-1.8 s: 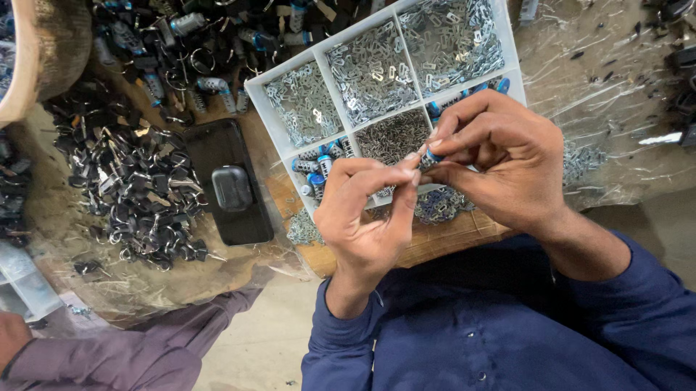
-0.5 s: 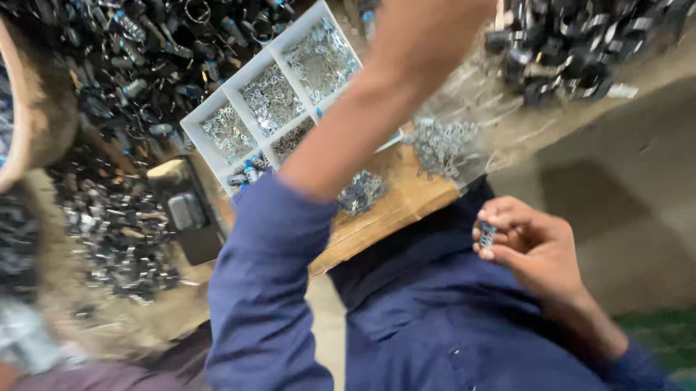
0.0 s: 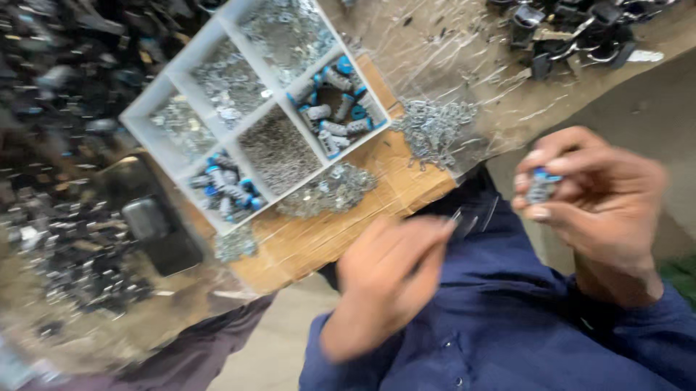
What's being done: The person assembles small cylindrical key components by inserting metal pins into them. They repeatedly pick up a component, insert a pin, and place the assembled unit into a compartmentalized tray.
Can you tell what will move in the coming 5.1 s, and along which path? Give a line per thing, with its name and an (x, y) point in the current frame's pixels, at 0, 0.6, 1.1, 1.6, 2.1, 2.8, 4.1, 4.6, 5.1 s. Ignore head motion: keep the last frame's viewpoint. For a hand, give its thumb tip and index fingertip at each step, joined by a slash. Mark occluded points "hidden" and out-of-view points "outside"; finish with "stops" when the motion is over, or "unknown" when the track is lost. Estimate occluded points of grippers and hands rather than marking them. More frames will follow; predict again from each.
grey lock cylinder with blue cap: (541, 187) (477, 151) (358, 276) (333, 275) (331, 274) (320, 295) (347, 262) (332, 270) (311, 280)
pair of black-headed keys on a ring: (470, 222) (424, 165) stops
left hand: (432, 240)/(437, 223) (376, 236)/(377, 220) (283, 291)/(262, 281) (253, 287)/(241, 291) (305, 285)/(296, 277) (314, 304)/(300, 304) (276, 286)/(273, 275) (311, 285)/(307, 274) (289, 282)/(274, 286)
right hand: (528, 203)/(542, 167) (468, 173)/(481, 138) (366, 286)/(350, 265) (342, 288)/(325, 264) (340, 287)/(325, 264) (331, 312)/(315, 292) (355, 279)/(343, 251) (345, 283)/(328, 262) (322, 290)/(306, 268)

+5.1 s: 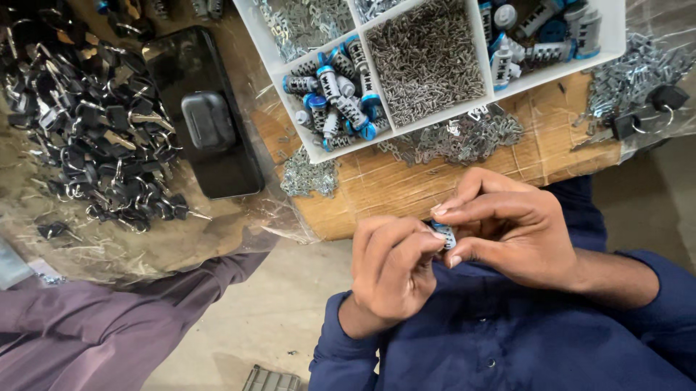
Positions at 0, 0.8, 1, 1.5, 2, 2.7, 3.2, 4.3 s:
grey lock cylinder with blue cap: (445, 235) (462, 233) (475, 238) (481, 233) (488, 219) (505, 229) (513, 228) (559, 217)
left hand: (431, 232)/(429, 233) (390, 204)/(344, 174) (404, 216)/(354, 178) (384, 215)/(384, 214) (490, 220)/(490, 218) (461, 210)/(445, 183) (455, 219)/(460, 209) (500, 205)/(519, 186)
right hand: (455, 249)/(443, 219) (472, 246)/(459, 219) (484, 251)/(473, 225) (490, 248)/(481, 222) (497, 238)/(492, 206) (508, 247)/(500, 216) (518, 240)/(515, 212) (560, 235)/(567, 196)

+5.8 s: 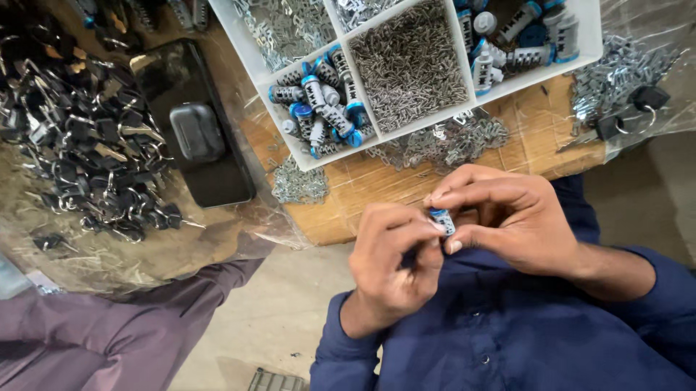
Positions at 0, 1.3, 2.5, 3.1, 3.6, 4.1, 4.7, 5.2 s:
grey lock cylinder with blue cap: (443, 222) (453, 243) outside (480, 225) hidden hidden hidden hidden
grey lock cylinder with blue cap: hidden hidden hidden hidden hidden outside (435, 13) (432, 19)
pair of black-headed keys on a ring: (630, 114) (630, 114) (648, 118) (424, 251) hidden hidden hidden hidden
left hand: (429, 235)/(425, 231) (393, 220)/(353, 189) (636, 145)/(645, 120) (449, 243)/(448, 236) (391, 107)/(392, 77) (418, 47)/(409, 36) (404, 37)/(396, 20) (411, 38)/(394, 22)
right hand: (454, 239)/(440, 205) (464, 255)/(448, 229) outside (483, 232)/(473, 214) (495, 28)/outside outside (438, 46)/outside (438, 45)/outside

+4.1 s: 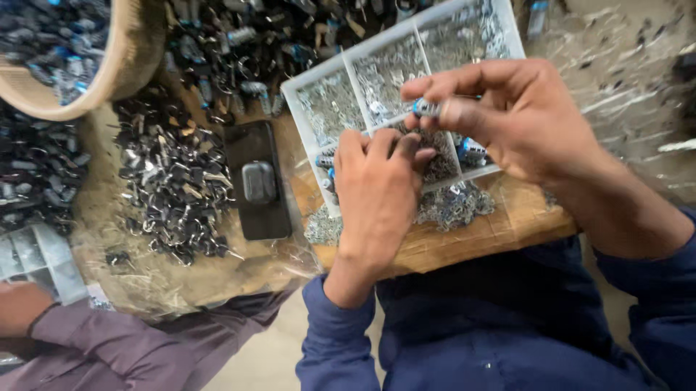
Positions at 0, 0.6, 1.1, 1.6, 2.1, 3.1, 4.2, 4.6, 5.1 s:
grey lock cylinder with blue cap: (427, 109) (427, 131) (425, 134) (421, 143) (423, 145) (430, 135) (423, 143) (432, 122) (421, 142)
left hand: (417, 148)/(411, 141) (407, 141)/(403, 131) (411, 144)/(400, 135) (406, 151)/(384, 152) (407, 153)/(384, 152) (411, 139)/(405, 128) (422, 151)/(408, 142) (408, 136)/(400, 129) (404, 151)/(389, 150)
right hand: (442, 107)/(423, 87) (429, 150)/(429, 108) (429, 149)/(428, 114) (428, 158)/(431, 133) (425, 156)/(430, 130) (435, 143)/(440, 117) (426, 152)/(431, 135) (438, 132)/(442, 108) (429, 153)/(434, 134)

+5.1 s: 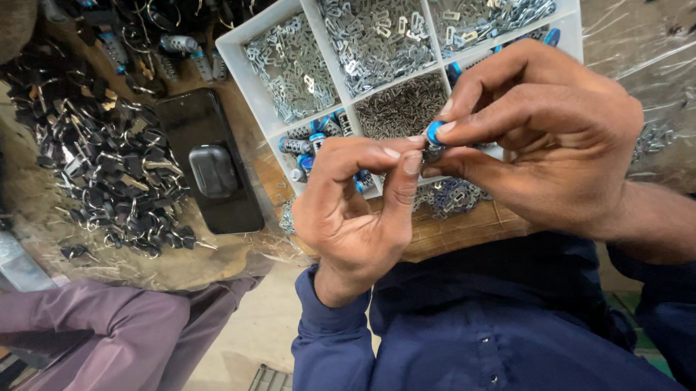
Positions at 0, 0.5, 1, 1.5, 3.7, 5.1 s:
grey lock cylinder with blue cap: (434, 141) (431, 145) (425, 171) (443, 123) (637, 280) (482, 305)
left hand: (409, 157)/(389, 160) (415, 164)/(387, 173) (417, 173)/(389, 173) (421, 136)/(413, 131) outside (396, 267)/(357, 245)
right hand: (444, 155)/(453, 133) (440, 162)/(445, 142) (439, 184)/(436, 165) (449, 123)/(462, 95) (635, 301)/(666, 277) (489, 318)/(479, 295)

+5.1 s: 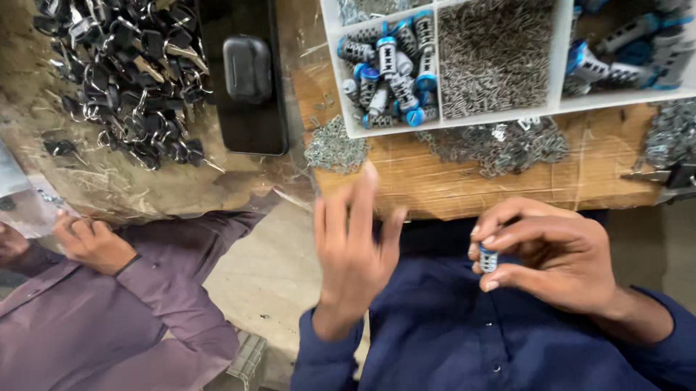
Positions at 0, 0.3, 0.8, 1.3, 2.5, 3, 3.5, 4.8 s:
grey lock cylinder with blue cap: (488, 257) (469, 261) (469, 250) (474, 245) (513, 254) (519, 237) (513, 241) (584, 254)
left hand: (407, 203)/(370, 169) (392, 218)/(350, 172) (376, 208)/(370, 209) (373, 217)/(374, 214) (454, 217)/(463, 203) (451, 219)/(459, 216) (518, 236)/(532, 232) (545, 217)/(569, 198)
right hand: (492, 274)/(489, 246) (466, 277)/(466, 250) (471, 267)/(471, 238) (473, 264)/(475, 232) (508, 270)/(508, 236) (517, 252)/(523, 221) (513, 261)/(521, 226) (574, 270)/(594, 240)

